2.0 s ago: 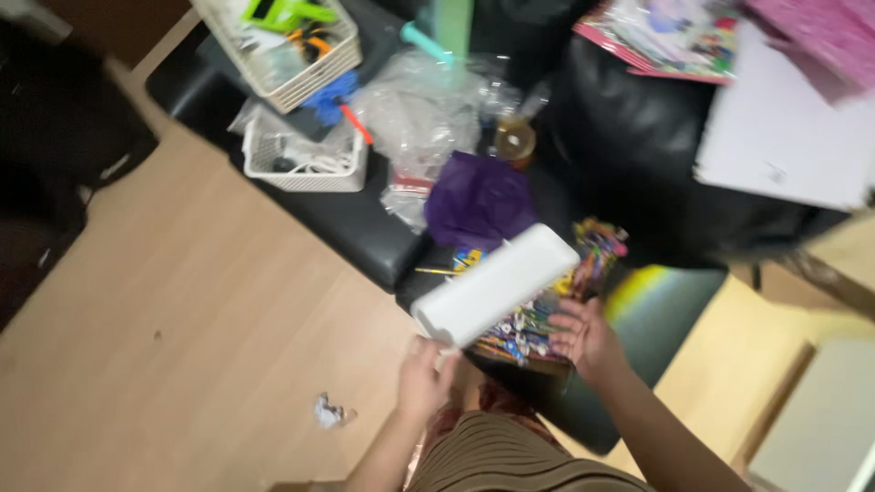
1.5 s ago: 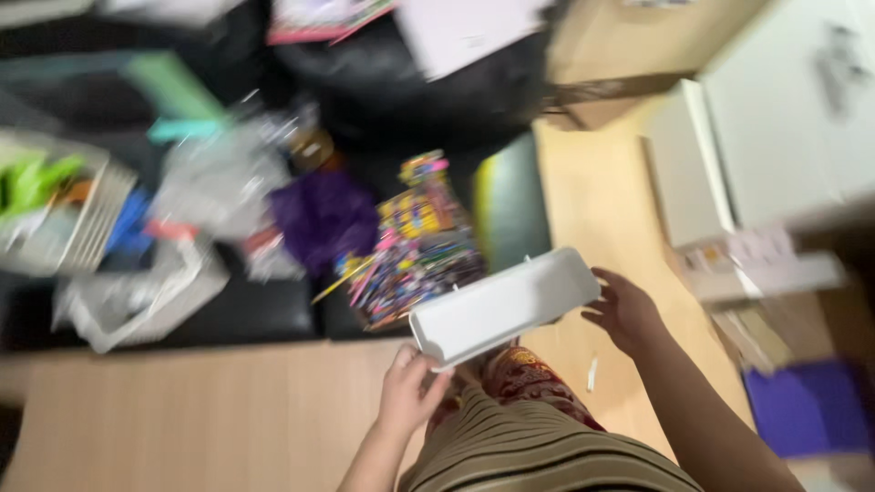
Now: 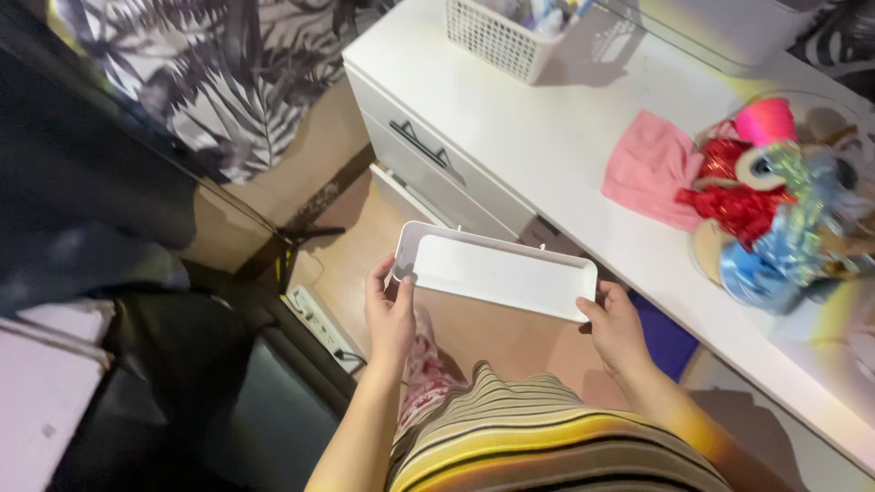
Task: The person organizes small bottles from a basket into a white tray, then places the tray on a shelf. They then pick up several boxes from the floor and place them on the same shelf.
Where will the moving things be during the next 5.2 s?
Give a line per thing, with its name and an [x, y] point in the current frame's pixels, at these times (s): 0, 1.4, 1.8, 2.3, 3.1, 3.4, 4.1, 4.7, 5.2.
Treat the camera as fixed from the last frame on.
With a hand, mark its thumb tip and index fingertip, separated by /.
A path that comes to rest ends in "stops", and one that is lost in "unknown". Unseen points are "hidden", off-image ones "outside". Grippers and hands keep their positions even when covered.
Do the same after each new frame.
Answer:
long white plastic tray: [496, 273] [444, 94] [447, 98] [437, 97] [450, 105] [447, 100] [449, 122] [451, 114] [451, 114]
white perforated basket with blue clips: [517, 27] [517, 27] [517, 27] [531, 48] outside stops
magenta ink bottle with clear cap: hidden [477, 3] [477, 3] [477, 3] [482, 36] [474, 12] [401, 71] stops
blue ink bottle with clear cap: hidden outside outside outside outside outside outside outside [472, 22]
left hand: [408, 287]/[392, 267] [391, 105]/[371, 99] [417, 121]/[382, 116] [407, 116]/[378, 108] [420, 128]/[384, 119] [416, 119]/[385, 112] [396, 133]/[381, 119] stops
right hand: [581, 306]/[592, 293] [504, 131]/[514, 126] [481, 57]/[491, 18] [497, 84]/[516, 75] [483, 33]/[489, 30] [488, 3]/outside [403, 62]/[400, 46] [425, 38]/[430, 17] [496, 50]/[509, 36]

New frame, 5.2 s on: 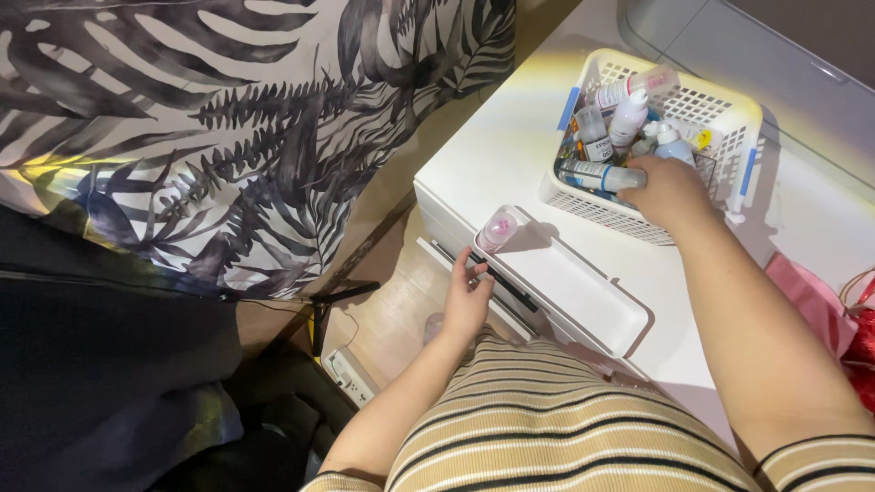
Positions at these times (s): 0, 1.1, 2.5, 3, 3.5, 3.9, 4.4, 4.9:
blue ink bottle with clear cap: [602, 176] [537, 213] [515, 202] stops
black ink bottle with clear cap: [595, 137] [595, 137] [599, 143] [584, 153] [603, 199] [527, 243] stops
left hand: [489, 288]/[467, 258] [497, 291]/[477, 262] [504, 282]/[478, 256] [503, 296]/[477, 271] [509, 295]/[489, 264] [516, 301]/[491, 265] [514, 304]/[490, 266] [499, 301]/[474, 271]
right hand: [620, 197]/[633, 173] [540, 219]/[545, 191] [597, 138]/[588, 113] [581, 174]/[583, 132] [603, 213]/[629, 171] [524, 263]/[547, 233] [597, 167]/[607, 158] [648, 94]/[663, 67]

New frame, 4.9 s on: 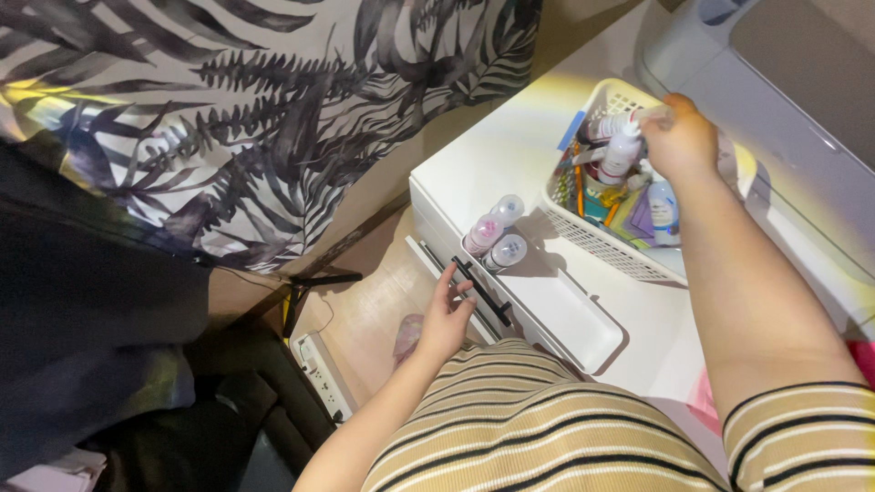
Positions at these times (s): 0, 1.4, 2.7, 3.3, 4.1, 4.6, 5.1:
magenta ink bottle with clear cap: [626, 123] [537, 239] [526, 232] stops
white nozzle bottle with blue label: [662, 205] [662, 205] [662, 205] [678, 187] [519, 279] [516, 281] hidden
white nozzle bottle with magenta label: [621, 152] [621, 152] [621, 152] [621, 152] [621, 152] [621, 152] [616, 171]
left hand: [473, 306]/[454, 272] [455, 311]/[456, 284] [483, 311]/[483, 284] [494, 316]/[491, 293] [494, 325]/[496, 296] [500, 324]/[503, 293] [528, 314]/[542, 276]
right hand: [650, 126]/[669, 103] [561, 247]/[543, 241] [597, 219]/[596, 190] [671, 216]/[680, 166] [514, 304]/[530, 273] [646, 185]/[660, 153] [635, 190]/[628, 172]

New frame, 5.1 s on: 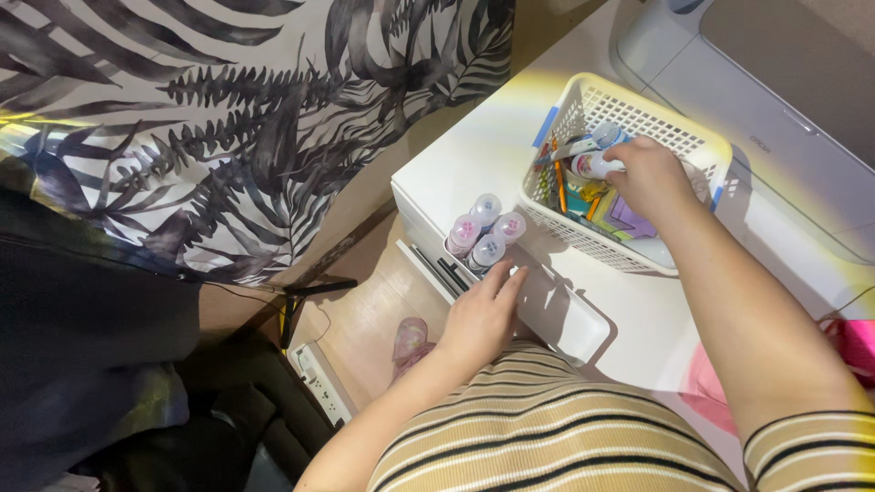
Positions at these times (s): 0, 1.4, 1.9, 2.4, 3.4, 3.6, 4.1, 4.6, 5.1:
white nozzle bottle with magenta label: [596, 165] [575, 304] stops
white nozzle bottle: [652, 251] hidden [664, 251] [602, 335] [564, 343] stops
white nozzle bottle with yellow label: [665, 169] [665, 169] [665, 169] [665, 169] [665, 169] [628, 157] [677, 153] [630, 312] [590, 325]
left hand: [513, 314]/[525, 275] [547, 335]/[541, 302] [530, 355]/[517, 307] [536, 355]/[524, 307] [552, 369]/[525, 305] [558, 372]/[527, 308] [563, 365]/[523, 309] stops
right hand: [615, 183]/[608, 166] [620, 291]/[626, 262] [677, 270]/[685, 247] [629, 351]/[628, 324] [631, 185]/[636, 163] [618, 181]/[621, 152] [705, 162]/[714, 144] [663, 328]/[658, 300] [602, 344]/[593, 325]

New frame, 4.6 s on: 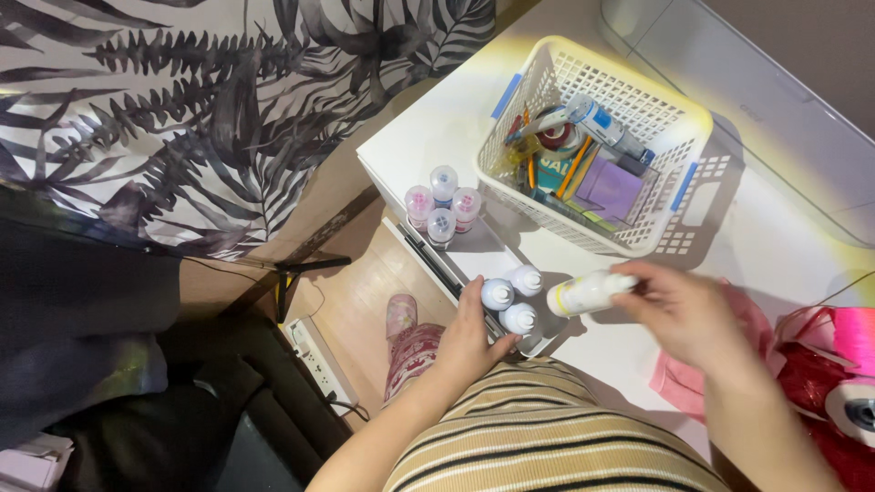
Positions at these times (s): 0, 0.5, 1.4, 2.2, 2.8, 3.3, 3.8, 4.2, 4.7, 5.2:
white nozzle bottle with yellow label: [589, 292] [548, 305] [554, 312] stops
dark blue ink bottle with clear cap: [558, 206] [558, 206] [546, 188] [480, 258] [464, 256] [451, 268] stops
cyan-label ink bottle with clear cap: [602, 123] [602, 123] [602, 123] [602, 123] [579, 123] [625, 132] [529, 232] [529, 270] [558, 264] [500, 242]
left hand: [518, 345]/[481, 286] [520, 347]/[485, 285] [504, 346]/[473, 286] [470, 292]/[442, 250] [475, 276]/[464, 247] [486, 282]/[476, 248] [538, 269]/[533, 237] [517, 270]/[546, 230] [472, 299]/[448, 254] [465, 300]/[445, 265]
right hand: [620, 310]/[618, 281] [558, 325]/[550, 305] [544, 208]/[529, 187] [562, 239]/[543, 204] [583, 152]/[576, 112] [661, 151]/[679, 96] [556, 298]/[590, 248] [623, 260]/[602, 215] [591, 269]/[598, 221] [537, 241]/[517, 236]

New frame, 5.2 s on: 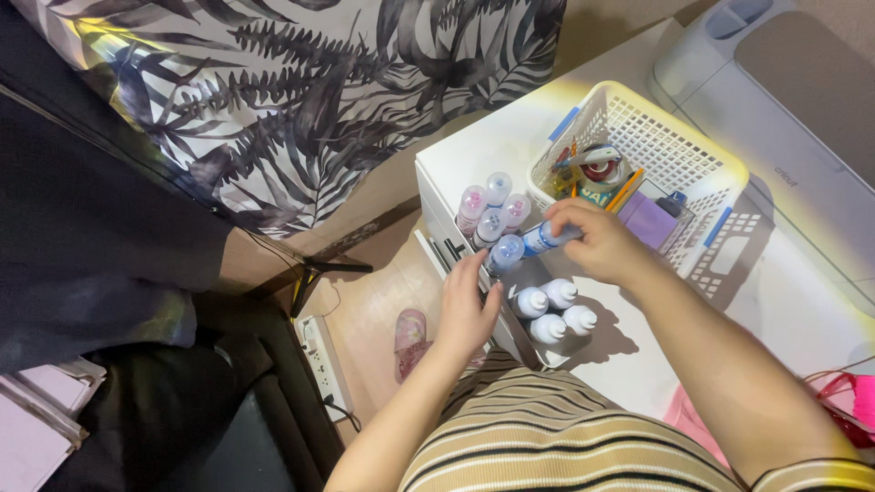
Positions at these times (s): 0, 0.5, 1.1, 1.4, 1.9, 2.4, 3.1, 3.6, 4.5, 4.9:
white nozzle bottle with blue label: [529, 302] [529, 302] [528, 301] [523, 291] [514, 287] [507, 272] [504, 264] stops
white nozzle bottle with magenta label: [559, 294] [559, 294] [557, 292] [552, 283] [543, 279] [537, 265] stops
white nozzle bottle: [547, 328] [547, 328] [545, 328] [539, 318] [527, 315] [521, 299] [517, 291] stops
white nozzle bottle with yellow label: [578, 320] [578, 320] [576, 318] [570, 308] [559, 306] [553, 294] [549, 289] stops
cyan-label ink bottle with clear cap: [547, 235] [527, 228] stops
left hand: [500, 293]/[487, 258] [518, 319]/[502, 282] [544, 360]/[516, 289] [536, 347]/[509, 286] [535, 346]/[495, 278] [536, 348]/[492, 284] [532, 345]/[492, 286] [530, 338]/[495, 286] [475, 356]/[470, 330] [450, 354]/[448, 335]
right hand: [574, 250]/[557, 241] [556, 261]/[531, 243] [570, 347]/[567, 307] [561, 336]/[570, 296] [547, 334]/[566, 313] [540, 316]/[555, 294] [541, 316]/[554, 284] [544, 323]/[560, 290] [570, 198]/[552, 192] [586, 196]/[578, 199]

